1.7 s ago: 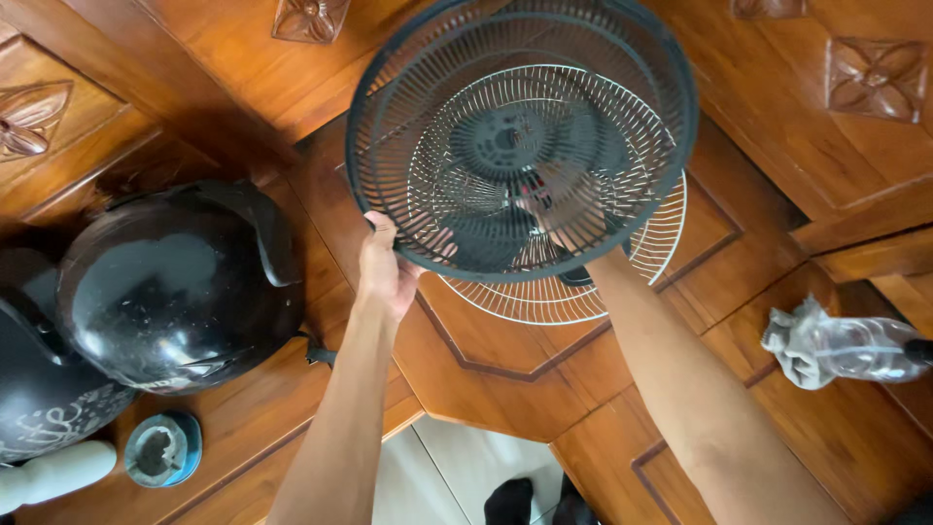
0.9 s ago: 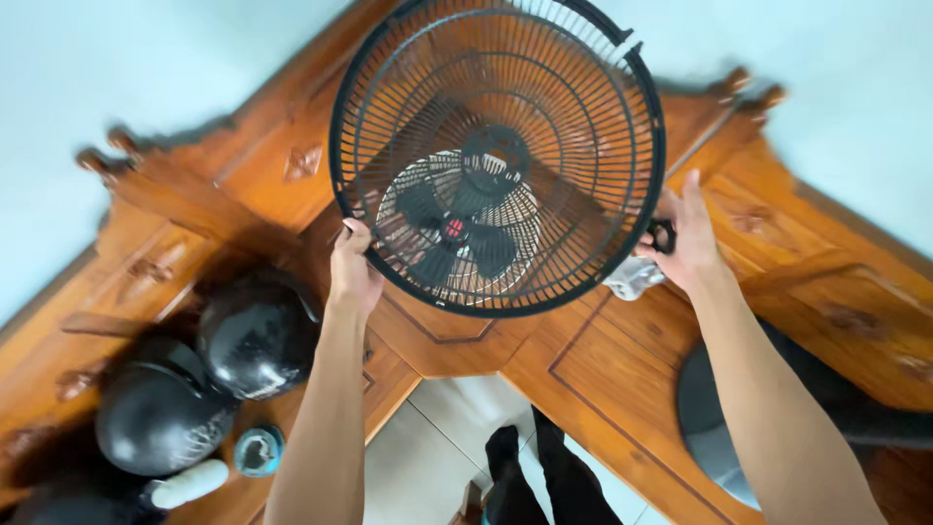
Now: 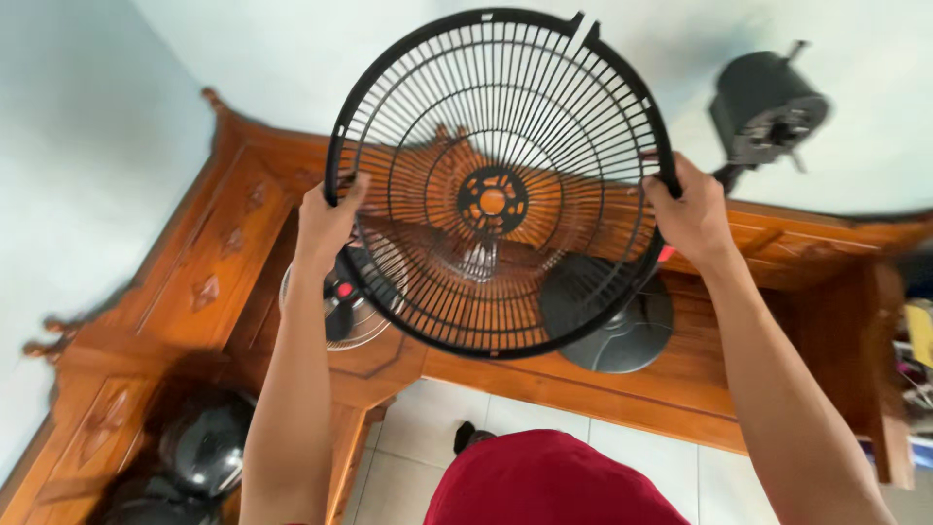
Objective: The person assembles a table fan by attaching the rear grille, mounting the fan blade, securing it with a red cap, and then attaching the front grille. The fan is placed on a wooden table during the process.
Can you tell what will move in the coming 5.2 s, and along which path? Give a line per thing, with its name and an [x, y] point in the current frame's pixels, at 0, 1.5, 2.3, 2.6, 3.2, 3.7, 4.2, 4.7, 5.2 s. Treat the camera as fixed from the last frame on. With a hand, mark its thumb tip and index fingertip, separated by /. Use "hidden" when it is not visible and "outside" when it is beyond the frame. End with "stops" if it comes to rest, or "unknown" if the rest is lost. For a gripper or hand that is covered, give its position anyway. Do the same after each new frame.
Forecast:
black rear fan grille: [496, 190] [762, 191] [771, 155] [767, 148] [769, 143] [777, 150] [766, 146] [756, 154] [763, 153]
left hand: [363, 179]/[362, 191] [614, 150]/[610, 146] [637, 120]/[634, 116] [632, 114]/[630, 104] [637, 94]/[629, 86] [722, 178]/[704, 186] [735, 153]/[727, 170] [728, 161]/[719, 175] [735, 160]/[727, 170]
right hand: [648, 177]/[646, 158] outside/[909, 223] [917, 170]/[893, 183] [902, 165]/[894, 188] [739, 161]/[730, 195] [746, 165]/[743, 192] [749, 183]/[734, 202] [747, 194]/[741, 212] [744, 193]/[741, 217]

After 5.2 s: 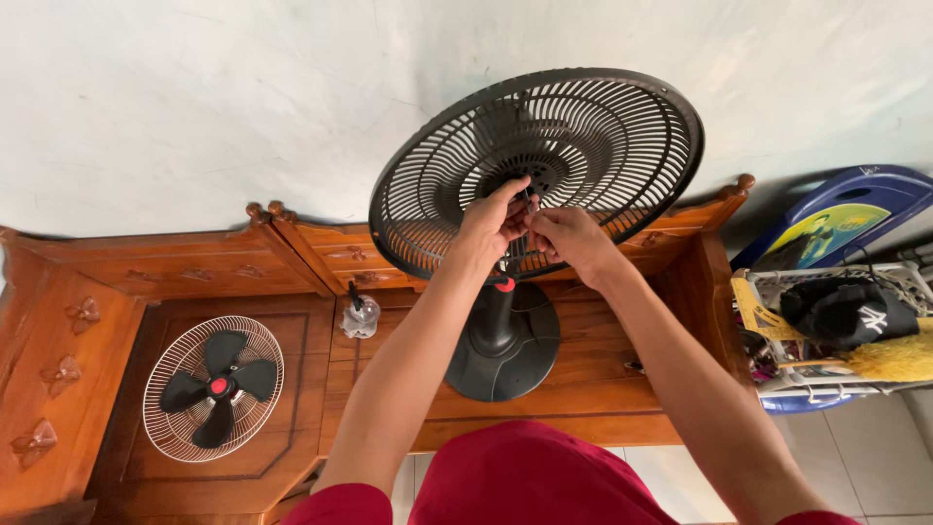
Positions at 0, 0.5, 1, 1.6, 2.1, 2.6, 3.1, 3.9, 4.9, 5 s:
black plastic locking nut: hidden hidden [550, 241] [528, 234] [525, 226] [519, 198] [518, 188] stops
left hand: [525, 181]/[524, 190] [520, 177]/[519, 186] [516, 180]/[517, 191] [512, 204]/[518, 201] [507, 205]/[513, 207] [510, 212]/[500, 196] [499, 196]/[503, 193] [504, 184]/[501, 190] stops
right hand: [530, 218]/[535, 241] [535, 214]/[534, 235] [556, 230]/[538, 232] [535, 242]/[535, 226] [539, 237]/[538, 224] [536, 210]/[535, 196] [535, 192]/[535, 174] [533, 197]/[539, 185] [541, 207]/[540, 176] [541, 212]/[536, 179]

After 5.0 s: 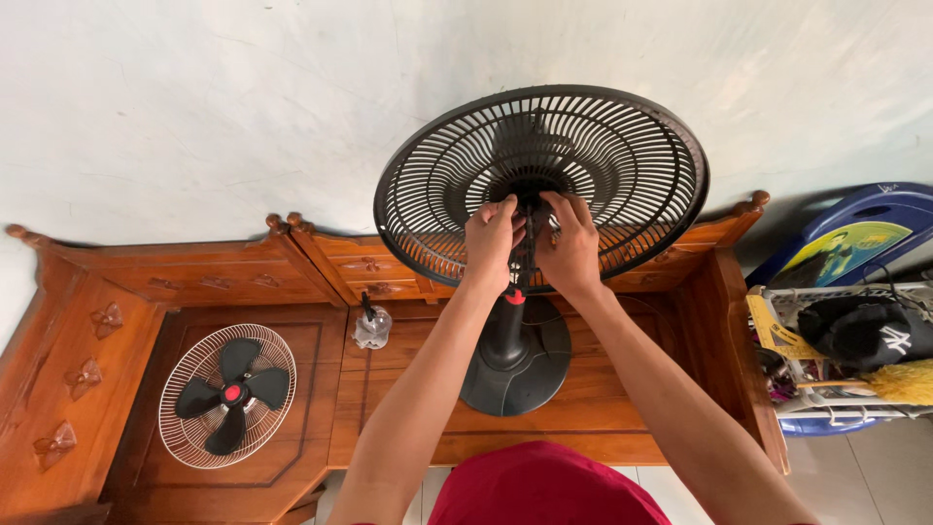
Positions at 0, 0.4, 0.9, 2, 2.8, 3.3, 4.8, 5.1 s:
left hand: [511, 198]/[515, 207] [506, 197]/[503, 214] [511, 198]/[511, 210] [498, 198]/[505, 203] [501, 197]/[507, 201] [498, 196]/[500, 199] [498, 203]/[494, 184] [439, 143]/[421, 117]
right hand: [552, 224]/[548, 192] [554, 224]/[554, 195] [553, 226]/[555, 192] [553, 225]/[550, 186] [553, 226]/[549, 194] [554, 230]/[550, 205] [528, 214]/[527, 186] [519, 208]/[536, 183]

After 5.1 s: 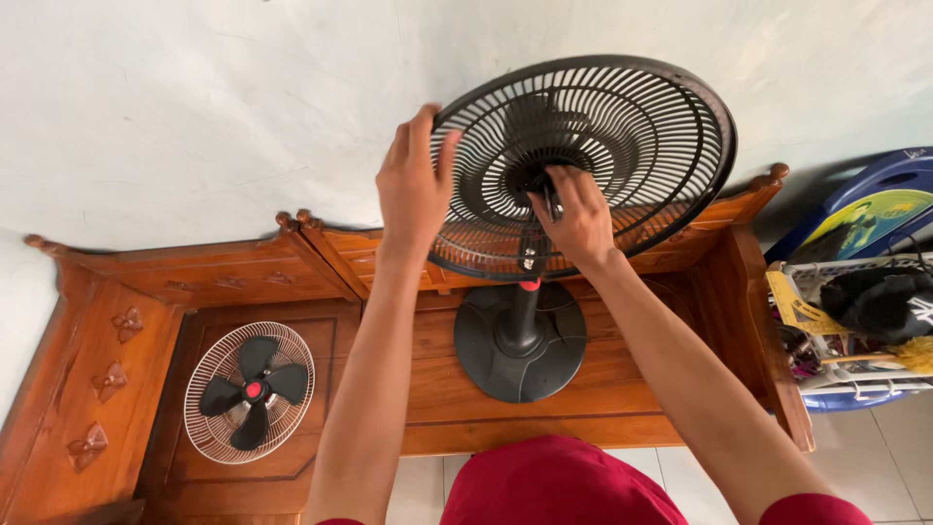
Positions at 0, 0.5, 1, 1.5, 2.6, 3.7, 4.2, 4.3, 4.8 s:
left hand: [455, 128]/[436, 104] [434, 128]/[442, 98] [439, 141]/[429, 139] [436, 138]/[426, 136] [435, 139]/[427, 136] [448, 139]/[442, 136] stops
right hand: [536, 191]/[552, 165] [535, 190]/[560, 163] [532, 188]/[561, 157] [532, 185]/[560, 159] [530, 196]/[546, 163] [538, 187]/[558, 154] [539, 182]/[553, 151] [540, 183]/[552, 151] [539, 178]/[563, 149]

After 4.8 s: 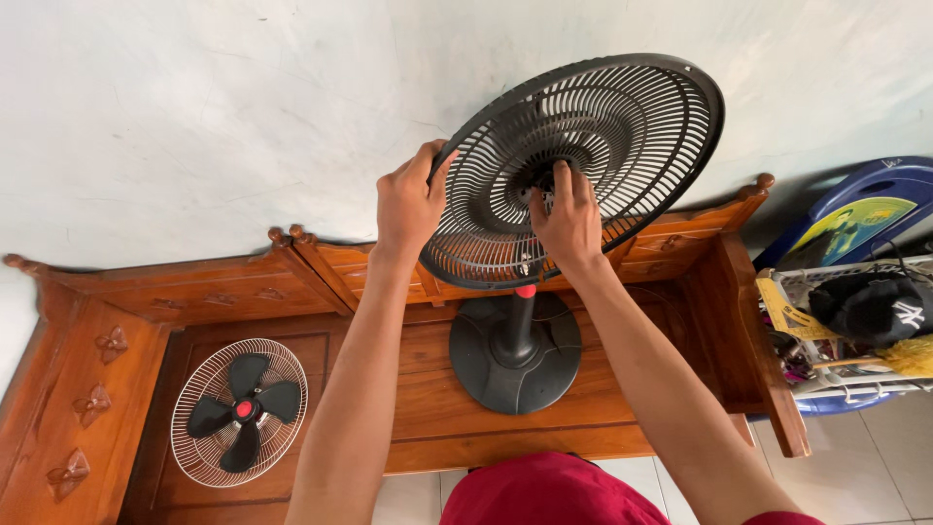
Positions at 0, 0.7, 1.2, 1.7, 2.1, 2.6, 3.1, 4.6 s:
left hand: [451, 154]/[447, 150] [444, 157]/[439, 155] [443, 152]/[433, 147] [529, 213]/[521, 208] [543, 201]/[530, 194] [528, 214]/[530, 194] [525, 221]/[529, 195] [521, 213]/[525, 177]
right hand: [536, 191]/[559, 163] [533, 197]/[541, 169] [536, 196]/[557, 169] [562, 178]/[561, 188] [559, 178]/[564, 191] [566, 176]/[565, 188] [563, 181]/[563, 200] [553, 192]/[555, 180]

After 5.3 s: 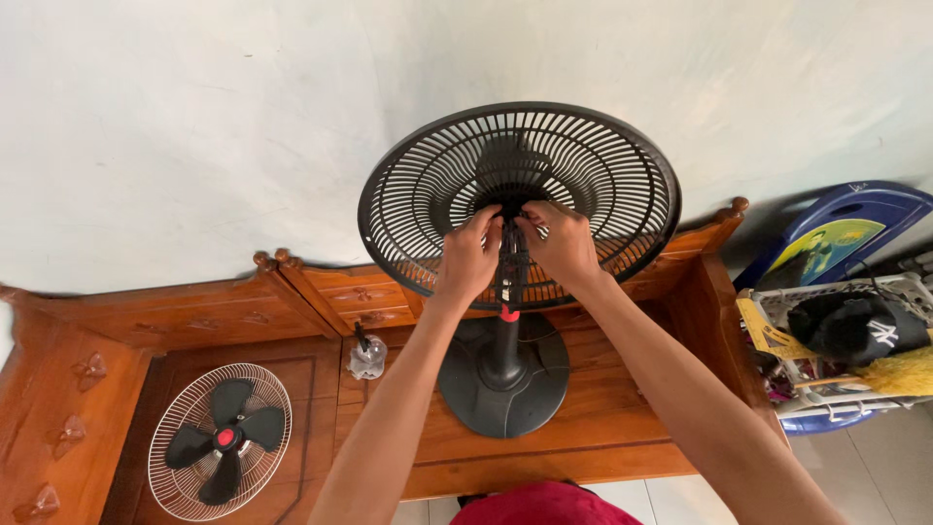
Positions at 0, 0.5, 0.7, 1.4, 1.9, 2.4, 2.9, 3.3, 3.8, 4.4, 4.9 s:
black rear fan grille: [518, 206] [519, 205] [520, 200] [507, 204] [504, 206] [502, 219] [516, 213] [526, 209] [518, 212] [534, 196] [531, 196]
left hand: [497, 222]/[496, 208] [408, 167]/[392, 146] [405, 167]/[402, 154] [407, 168]/[404, 156] [406, 168]/[403, 156] [402, 163]/[398, 160] [405, 169]/[396, 157] [409, 185]/[403, 194] [400, 171]/[382, 150] [407, 171]/[402, 151] [411, 177]/[409, 158]
right hand: [522, 218]/[526, 205] [491, 229]/[521, 205] [491, 217]/[519, 200] [497, 214]/[518, 202] [495, 212]/[520, 199] [526, 200]/[521, 180] [632, 149]/[648, 161] [661, 157]/[670, 175] [562, 233]/[578, 218] [512, 217]/[533, 186] [508, 208]/[535, 195]

